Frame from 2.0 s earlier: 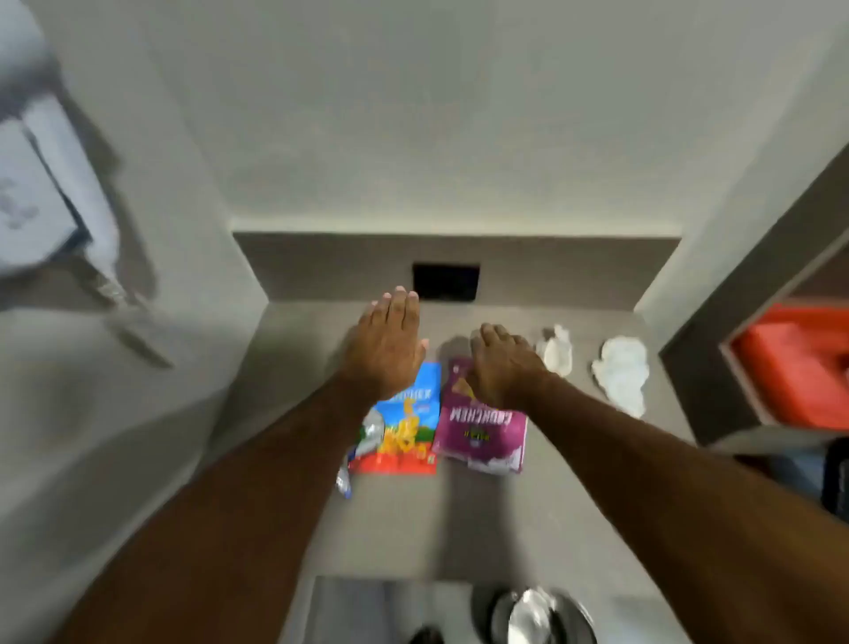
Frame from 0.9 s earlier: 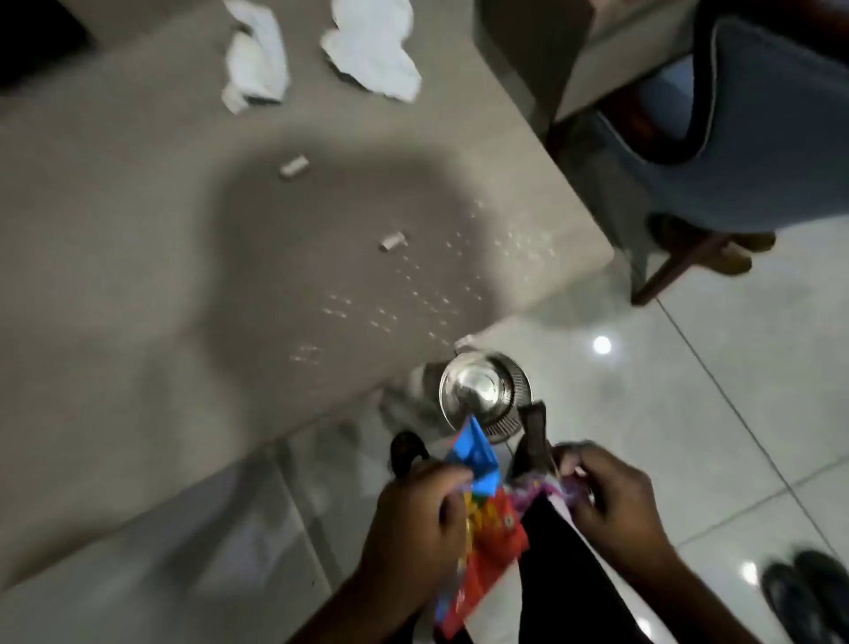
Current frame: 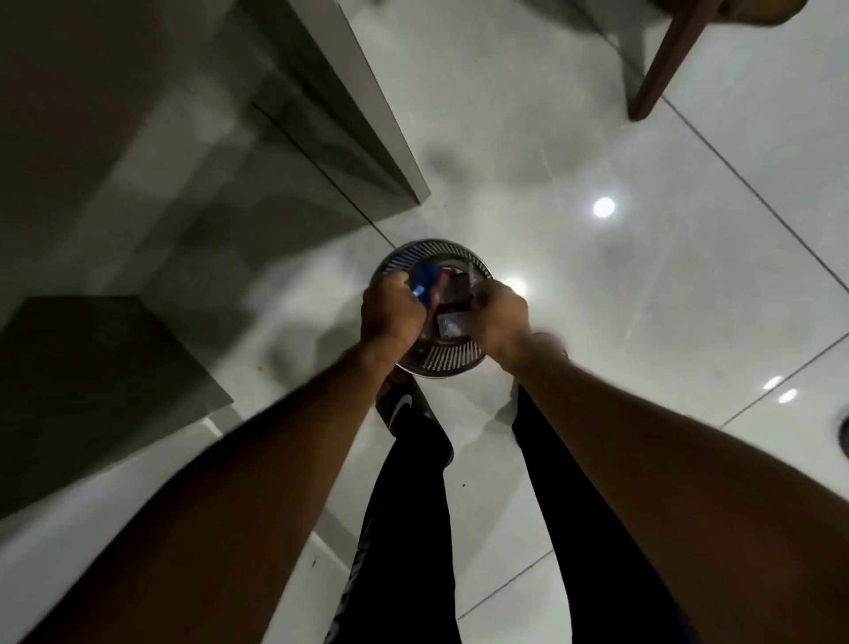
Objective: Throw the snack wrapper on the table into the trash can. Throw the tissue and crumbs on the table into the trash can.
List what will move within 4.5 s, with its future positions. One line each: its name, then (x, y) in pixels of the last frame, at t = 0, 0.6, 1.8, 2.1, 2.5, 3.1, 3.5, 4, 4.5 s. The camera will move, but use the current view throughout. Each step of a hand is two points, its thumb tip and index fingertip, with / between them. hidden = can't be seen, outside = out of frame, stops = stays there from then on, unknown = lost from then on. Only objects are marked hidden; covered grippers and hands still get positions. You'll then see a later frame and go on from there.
small crumpled white tissue: outside outside hidden (428, 340) (431, 321) hidden hidden hidden hidden
large white tissue: hidden hidden (564, 91) (471, 308) (471, 311) hidden hidden hidden hidden

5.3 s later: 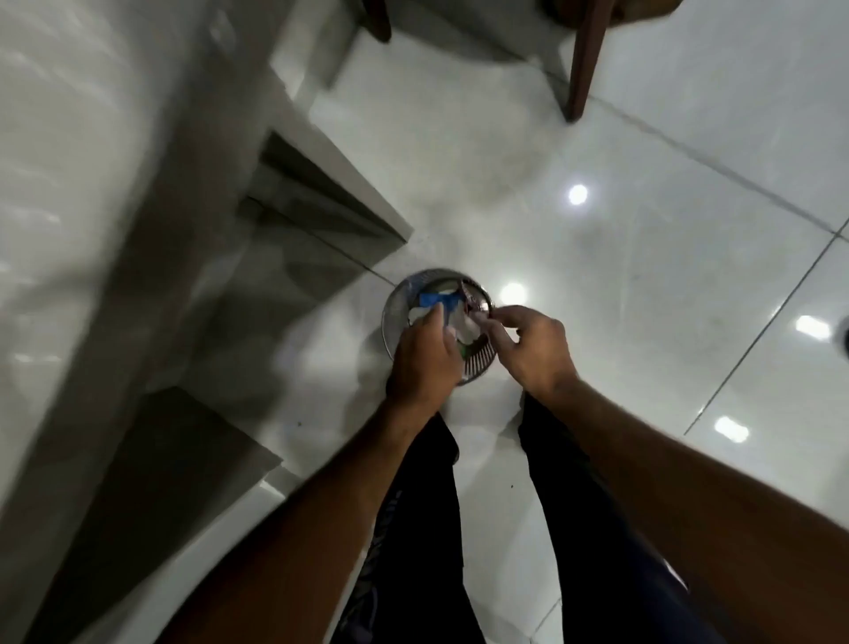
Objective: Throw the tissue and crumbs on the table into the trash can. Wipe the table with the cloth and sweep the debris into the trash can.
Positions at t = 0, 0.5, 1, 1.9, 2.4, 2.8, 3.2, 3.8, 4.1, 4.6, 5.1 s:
coral pink cloth: outside outside outside outside (582, 357) (484, 315) (499, 305) outside (239, 93) outside (137, 419)
metal mesh trash can: (439, 323) (439, 323) (439, 323) (439, 323) (439, 323) (434, 332) (427, 328) (330, 432) (326, 482) (292, 537) (232, 634)

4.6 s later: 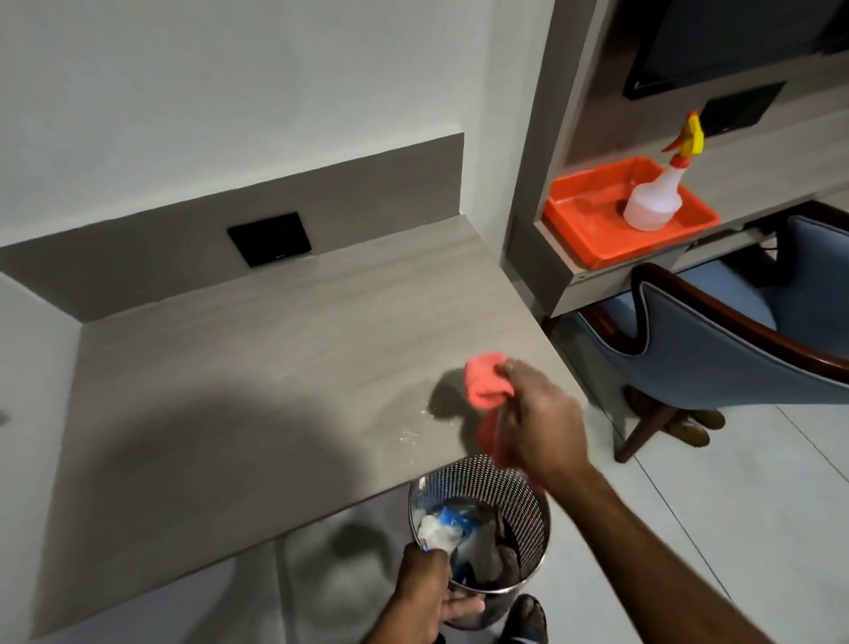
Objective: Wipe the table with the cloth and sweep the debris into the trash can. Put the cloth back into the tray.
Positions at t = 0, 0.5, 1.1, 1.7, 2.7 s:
coral pink cloth: (492, 398) (420, 450) (516, 527) (533, 545) (696, 275)
metal mesh trash can: (479, 534) (427, 555) (490, 546) (507, 533) hidden
left hand: (444, 552)/(456, 542) (396, 564)/(410, 554) (467, 556)/(476, 559) (487, 562)/(490, 555) (729, 214)/(716, 207)
right hand: (507, 394)/(500, 367) (405, 494)/(387, 472) (514, 568)/(504, 523) (524, 546)/(527, 514) (671, 331)/(651, 317)

